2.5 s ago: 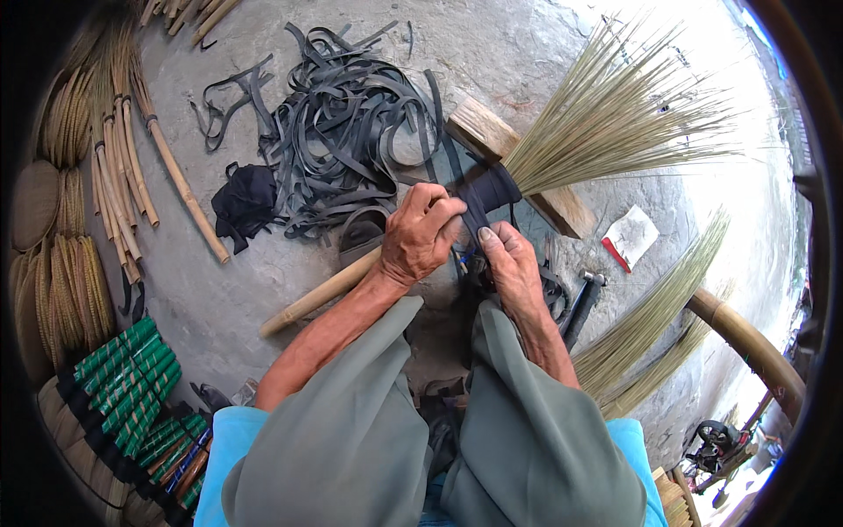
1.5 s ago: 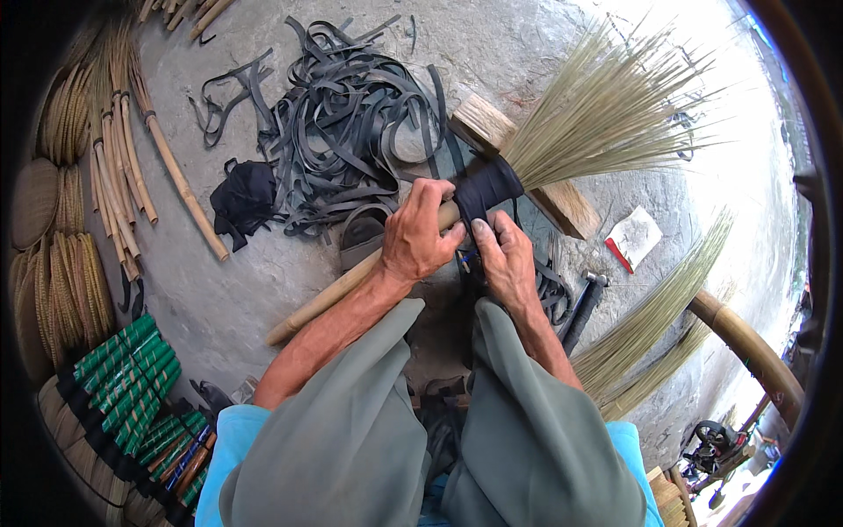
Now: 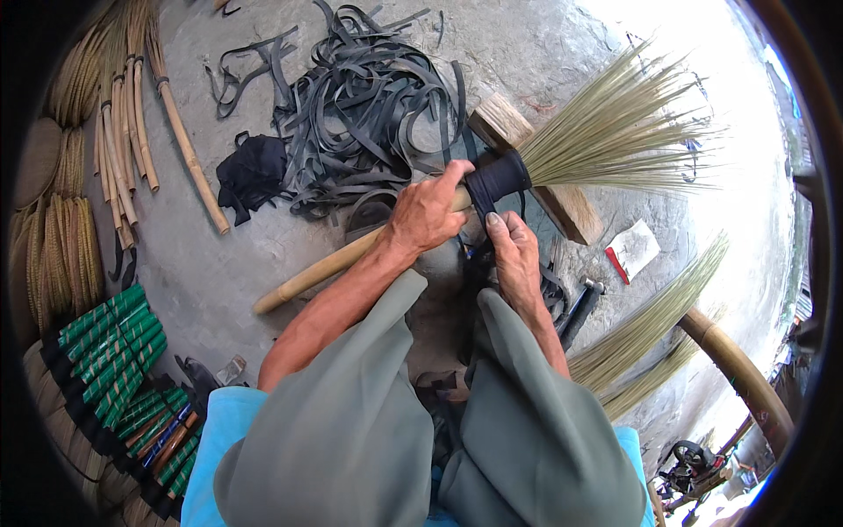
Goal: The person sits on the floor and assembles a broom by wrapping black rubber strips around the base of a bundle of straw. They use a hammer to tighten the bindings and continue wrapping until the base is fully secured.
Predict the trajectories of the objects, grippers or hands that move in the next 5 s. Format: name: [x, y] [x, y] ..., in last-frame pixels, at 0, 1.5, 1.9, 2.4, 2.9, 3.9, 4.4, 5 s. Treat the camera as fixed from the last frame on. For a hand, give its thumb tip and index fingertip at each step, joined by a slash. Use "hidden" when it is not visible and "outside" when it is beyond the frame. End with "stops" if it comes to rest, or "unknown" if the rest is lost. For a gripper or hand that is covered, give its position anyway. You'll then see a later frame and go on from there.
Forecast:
straw broom with bamboo handle: [502, 177] [504, 165] [517, 173] [511, 175] [512, 175] [526, 175] [524, 172] [518, 168]
black rubber strip: [485, 207] [483, 191] [501, 205] [526, 218] [528, 217] [528, 215] hidden hidden
left hand: [466, 208]/[460, 175] [479, 178]/[470, 157] [499, 196]/[485, 164] [490, 197]/[480, 163] [492, 197]/[479, 164] [505, 199]/[492, 162] [508, 203]/[499, 162] [509, 203]/[511, 184]
right hand: [491, 213]/[492, 238] [489, 191]/[490, 215] [503, 203]/[495, 216] [631, 257]/[632, 254] [623, 253]/[627, 250] [575, 231]/[576, 224] [525, 203]/[542, 185] [522, 190]/[528, 173]

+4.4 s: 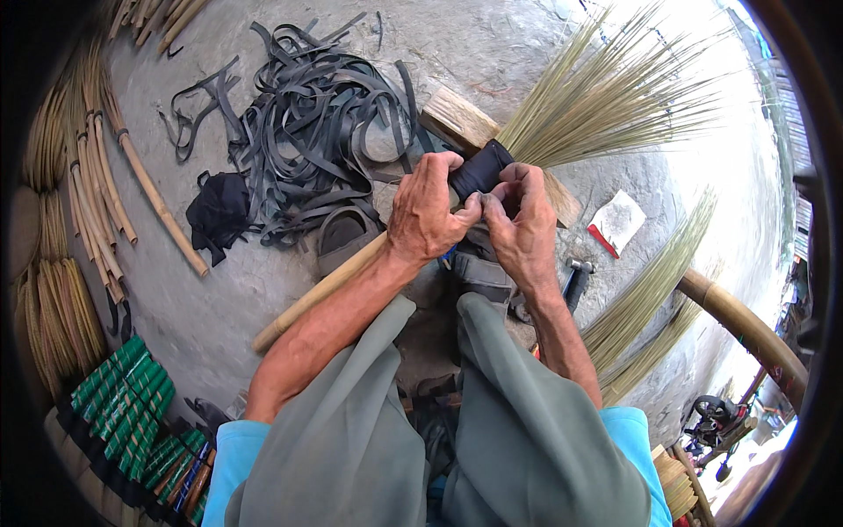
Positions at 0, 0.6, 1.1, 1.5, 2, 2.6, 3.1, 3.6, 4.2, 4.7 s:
hammer with black handle: [576, 286] [576, 286] [578, 289] [579, 290] [516, 237] [516, 224] [546, 243] [556, 282] [514, 225] [575, 286]
left hand: [474, 200]/[457, 159] [474, 200]/[473, 180] [473, 193]/[470, 181] [475, 191]/[470, 181] [475, 194]/[470, 179] [475, 194]/[465, 172] [477, 196]/[453, 160] [477, 198]/[455, 160] [476, 204]/[456, 165] [449, 219]/[439, 186]
right hand: [490, 198]/[505, 176] [484, 186]/[487, 167] [567, 249]/[583, 243] [569, 313]/[581, 307] [515, 261]/[527, 237] [523, 259]/[531, 236] [526, 267]/[539, 242] [521, 265]/[536, 245] [519, 258]/[524, 235] [558, 302]/[564, 305]

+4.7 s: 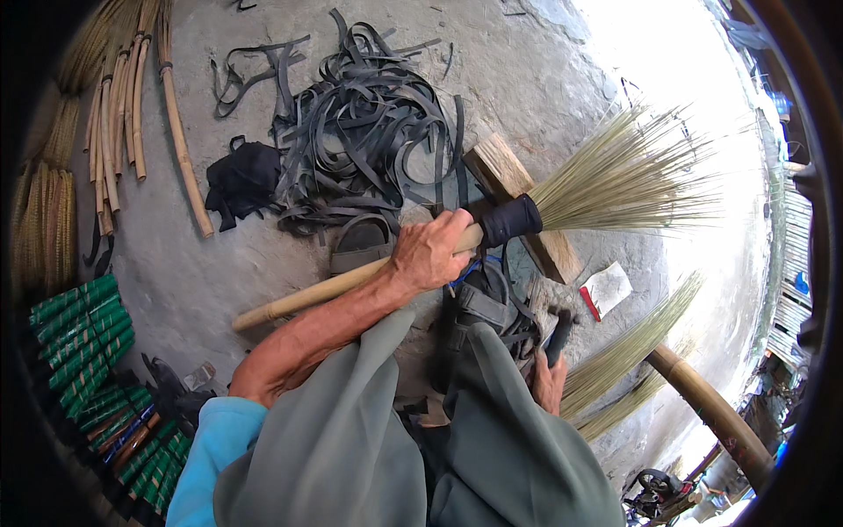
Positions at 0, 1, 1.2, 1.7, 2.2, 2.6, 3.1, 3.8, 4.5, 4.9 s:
straw broom with bamboo handle: [514, 219] [510, 218] [509, 218] [503, 211] [509, 219] [499, 217] [500, 211] [495, 233] [510, 224] [510, 218]
black rubber strip: [504, 261] [481, 252] [478, 255] [471, 243] [476, 237] [469, 241] [469, 234] [467, 249] [476, 242] [482, 251]
left hand: [466, 252]/[464, 220] [477, 242]/[466, 214] [471, 245]/[458, 216] [455, 240]/[452, 207] [465, 246]/[460, 214] [460, 224]/[450, 229] [461, 210]/[441, 217] [458, 228]/[453, 229] [466, 240]/[469, 220] [471, 251]/[464, 213]
right hand: [538, 349]/[542, 354] [483, 272]/[470, 289] [481, 280]/[472, 292] [476, 261]/[475, 273] [480, 251]/[482, 266] [474, 246]/[474, 261] [474, 244]/[469, 260] [468, 264]/[466, 277] [477, 254]/[472, 273] [488, 269]/[480, 287]

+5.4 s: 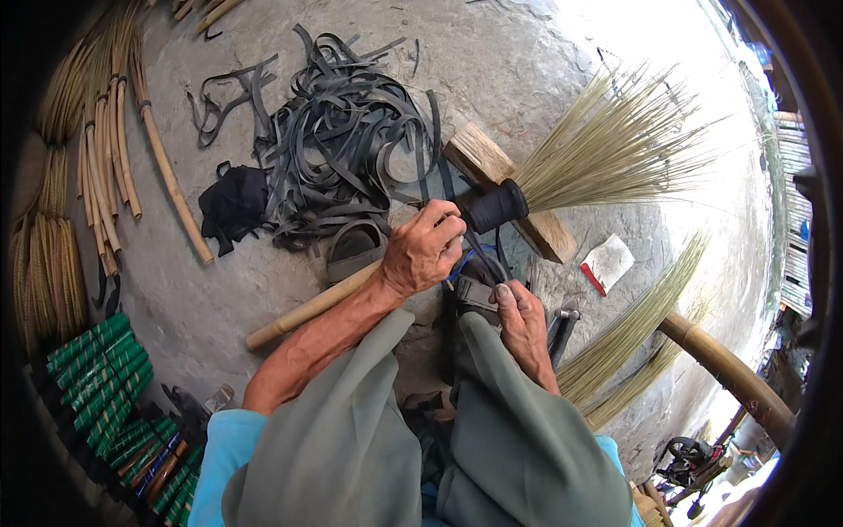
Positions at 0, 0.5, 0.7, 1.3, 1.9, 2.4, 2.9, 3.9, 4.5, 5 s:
straw broom with bamboo handle: [501, 204] [483, 180] [498, 197] [506, 216] [496, 194] [500, 202] [496, 187] [488, 183] stops
black rubber strip: [485, 260] [473, 241] [482, 256] [489, 267] [472, 223] [469, 225] [460, 208] [472, 216] [470, 212] [463, 218]
left hand: [457, 238]/[459, 229] [444, 222]/[432, 195] [459, 246]/[441, 226] [462, 263]/[456, 225] [453, 240]/[451, 214] [459, 247]/[454, 224] [457, 233]/[444, 215] [455, 226]/[445, 203] [457, 207]/[444, 195] [459, 205]/[442, 193]
right hand: [500, 285]/[495, 300] [490, 275]/[491, 285] [495, 287]/[497, 297] [503, 298]/[504, 302] [489, 223]/[470, 232] [488, 223]/[472, 234] [469, 208]/[456, 218] [491, 212]/[480, 231] [482, 212]/[476, 226] [461, 231]/[467, 233]

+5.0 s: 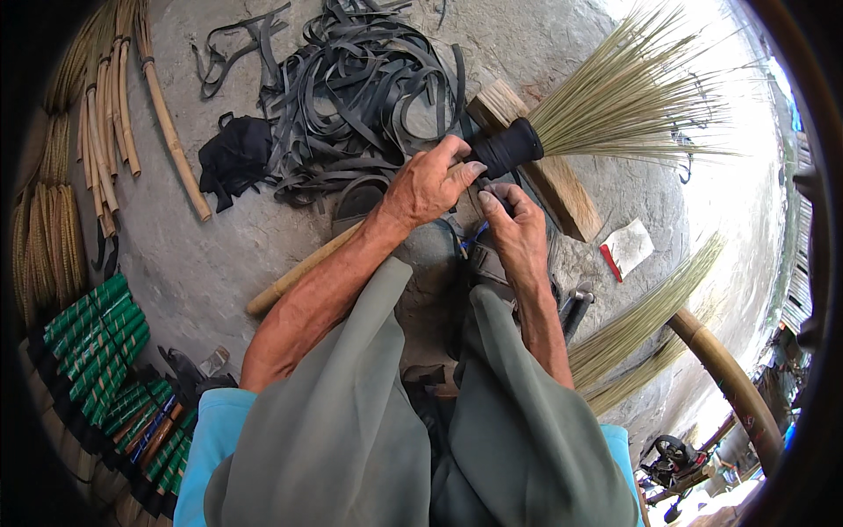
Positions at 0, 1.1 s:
left hand: [481, 166]/[464, 153] [461, 148]/[450, 148]

